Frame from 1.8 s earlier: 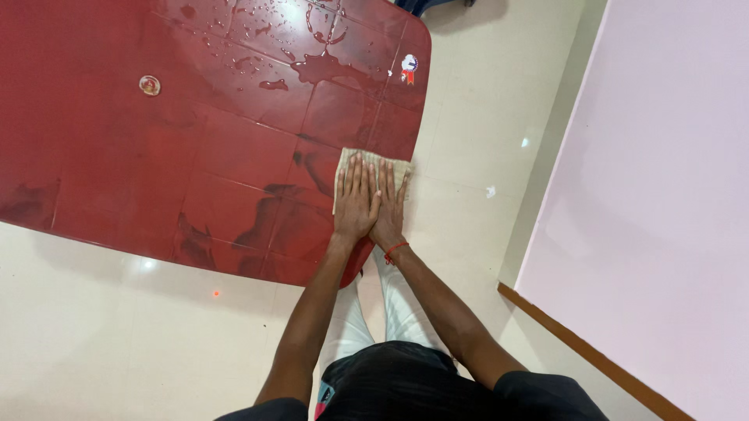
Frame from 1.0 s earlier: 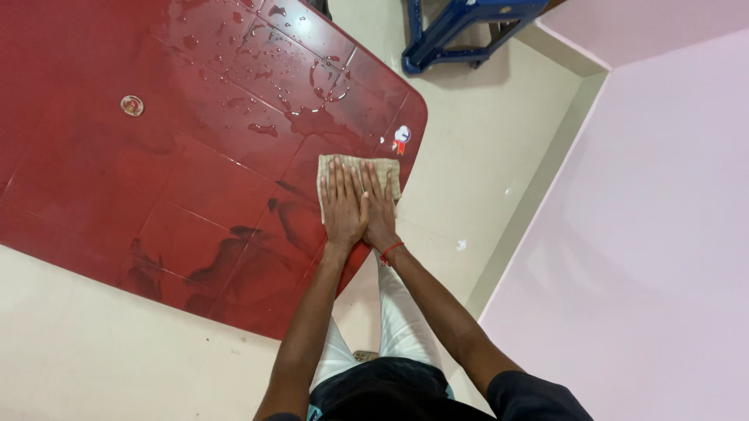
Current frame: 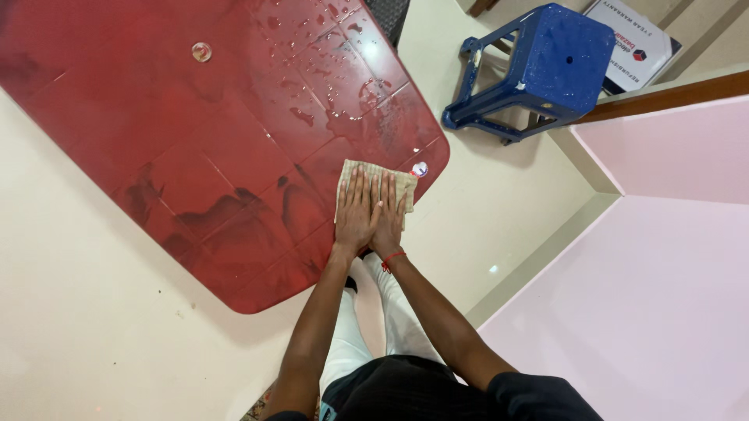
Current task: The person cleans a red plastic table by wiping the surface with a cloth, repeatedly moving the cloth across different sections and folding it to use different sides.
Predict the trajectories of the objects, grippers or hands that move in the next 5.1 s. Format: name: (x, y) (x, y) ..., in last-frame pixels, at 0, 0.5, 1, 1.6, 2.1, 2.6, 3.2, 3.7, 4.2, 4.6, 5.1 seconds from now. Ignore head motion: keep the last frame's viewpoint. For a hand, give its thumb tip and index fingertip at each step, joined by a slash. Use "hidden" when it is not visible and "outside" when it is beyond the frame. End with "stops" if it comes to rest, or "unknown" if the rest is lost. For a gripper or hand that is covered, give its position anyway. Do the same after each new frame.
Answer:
beige checkered cloth: (374, 194) (345, 199) (341, 47) (391, 107) (345, 210) (260, 58) (365, 78) (308, 193) outside outside (373, 68)
left hand: (380, 204)/(366, 174) (354, 203)/(330, 183) (351, 51)/(320, 38) (407, 111)/(379, 90) (354, 208)/(322, 205) (270, 55)/(235, 58) (380, 81)/(347, 71) (318, 190)/(289, 202) outside outside (387, 73)/(358, 54)
right hand: (358, 210)/(377, 177) (342, 217)/(337, 183) (343, 69)/(330, 33) (390, 128)/(387, 90) (353, 229)/(329, 198) (277, 82)/(245, 54) (371, 105)/(355, 68) (326, 206)/(294, 195) (215, 15)/outside outside (374, 94)/(366, 52)

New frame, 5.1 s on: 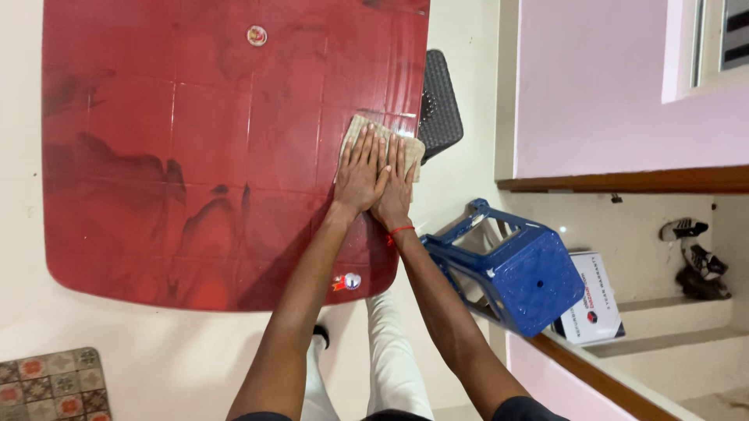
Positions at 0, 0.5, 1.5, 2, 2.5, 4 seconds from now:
beige checkered cloth: (380, 156) (301, 283) outside outside outside (284, 32)
left hand: (388, 169)/(377, 135) (309, 295)/(289, 263) outside outside outside (294, 39)/(260, 18)
right hand: (365, 175)/(385, 139) (293, 302)/(298, 265) outside outside (204, 21)/outside (286, 59)/(268, 13)

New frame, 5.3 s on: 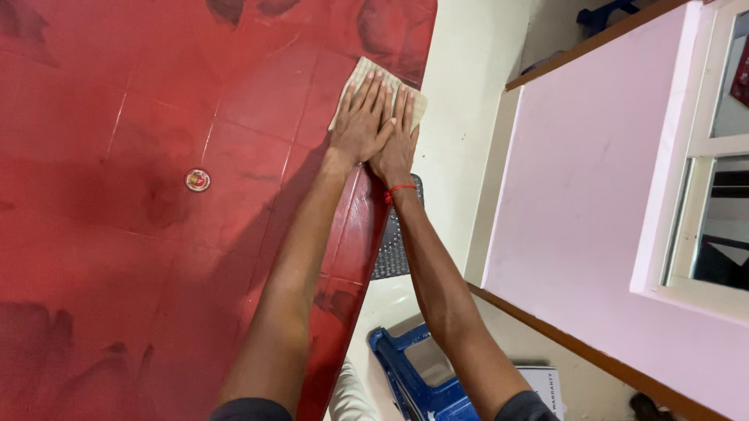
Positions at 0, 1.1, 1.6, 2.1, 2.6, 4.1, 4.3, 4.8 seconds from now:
beige checkered cloth: (379, 103) (290, 410) outside outside (266, 394) outside outside outside
left hand: (392, 120)/(382, 82) outside outside outside outside outside outside outside
right hand: (365, 124)/(388, 87) outside outside outside outside outside outside (187, 321)/(187, 311)

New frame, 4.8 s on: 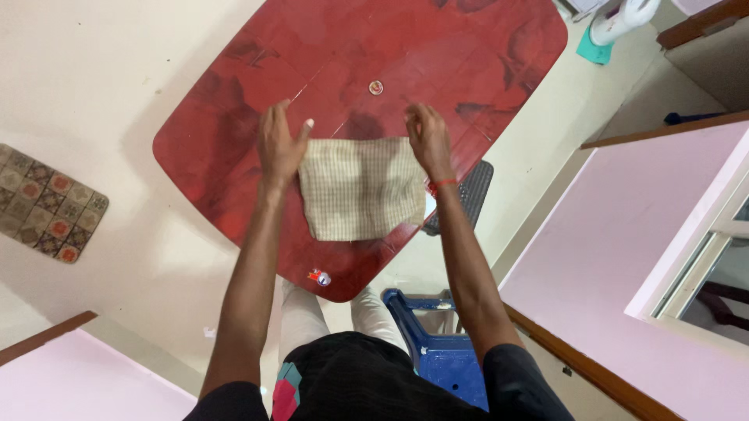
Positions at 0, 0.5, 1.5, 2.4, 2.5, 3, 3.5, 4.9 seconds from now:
beige checkered cloth: (363, 188) (353, 173) (223, 123) (322, 129) (291, 152) (287, 74) (373, 148) (360, 243)
left hand: (313, 119)/(287, 97) (352, 176)/(344, 152) (228, 130)/(205, 123) (325, 136)/(326, 111) (294, 155)/(291, 131) (299, 84)/(293, 64) (378, 154)/(382, 131) (366, 251)/(371, 228)
right hand: (407, 116)/(408, 112) (363, 166)/(381, 147) (226, 119)/(215, 92) (328, 132)/(348, 115) (296, 152)/(312, 132) (302, 81)/(309, 55) (382, 154)/(400, 137) (370, 249)/(389, 232)

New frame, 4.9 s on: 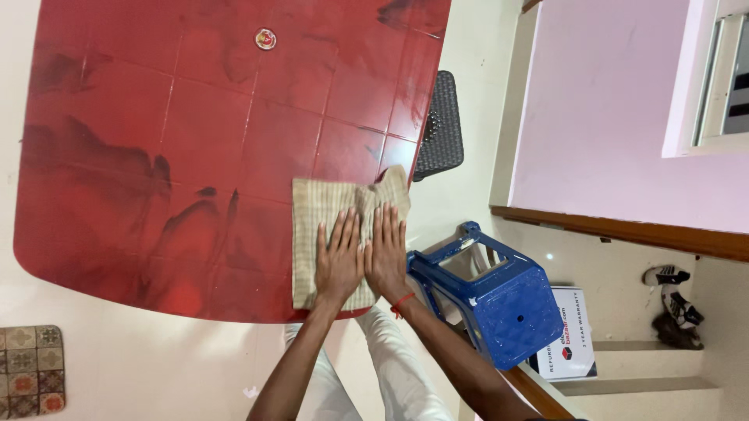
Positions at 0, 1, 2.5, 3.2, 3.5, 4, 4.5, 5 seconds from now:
beige checkered cloth: (351, 240) (295, 282) (35, 136) (19, 132) (19, 15) outside outside outside
left hand: (364, 245)/(355, 215) (291, 289)/(273, 261) (27, 134)/(15, 94) (13, 127)/(19, 88) outside outside outside outside
right hand: (367, 240)/(380, 208) (300, 281)/(305, 247) (45, 124)/(63, 89) (26, 134)/(50, 104) (6, 4)/outside outside outside outside

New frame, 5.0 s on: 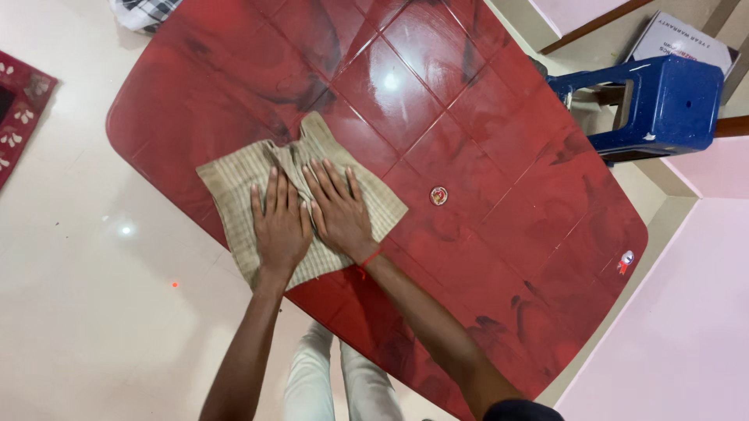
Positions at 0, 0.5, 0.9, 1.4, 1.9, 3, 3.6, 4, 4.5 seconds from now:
beige checkered cloth: (300, 207) (445, 89) (423, 199) (283, 32) (490, 48) (466, 43) (303, 19) outside outside
left hand: (304, 205)/(290, 181) (454, 92)/(454, 60) (425, 201)/(434, 169) (286, 40)/(272, 14) (507, 42)/(516, 14) (467, 38)/(481, 4) (305, 32)/outside outside outside
right hand: (314, 203)/(308, 169) (461, 94)/(479, 64) (428, 205)/(447, 181) (299, 34)/outside (514, 43)/(539, 24) (476, 45)/(506, 30) (314, 23)/outside outside outside

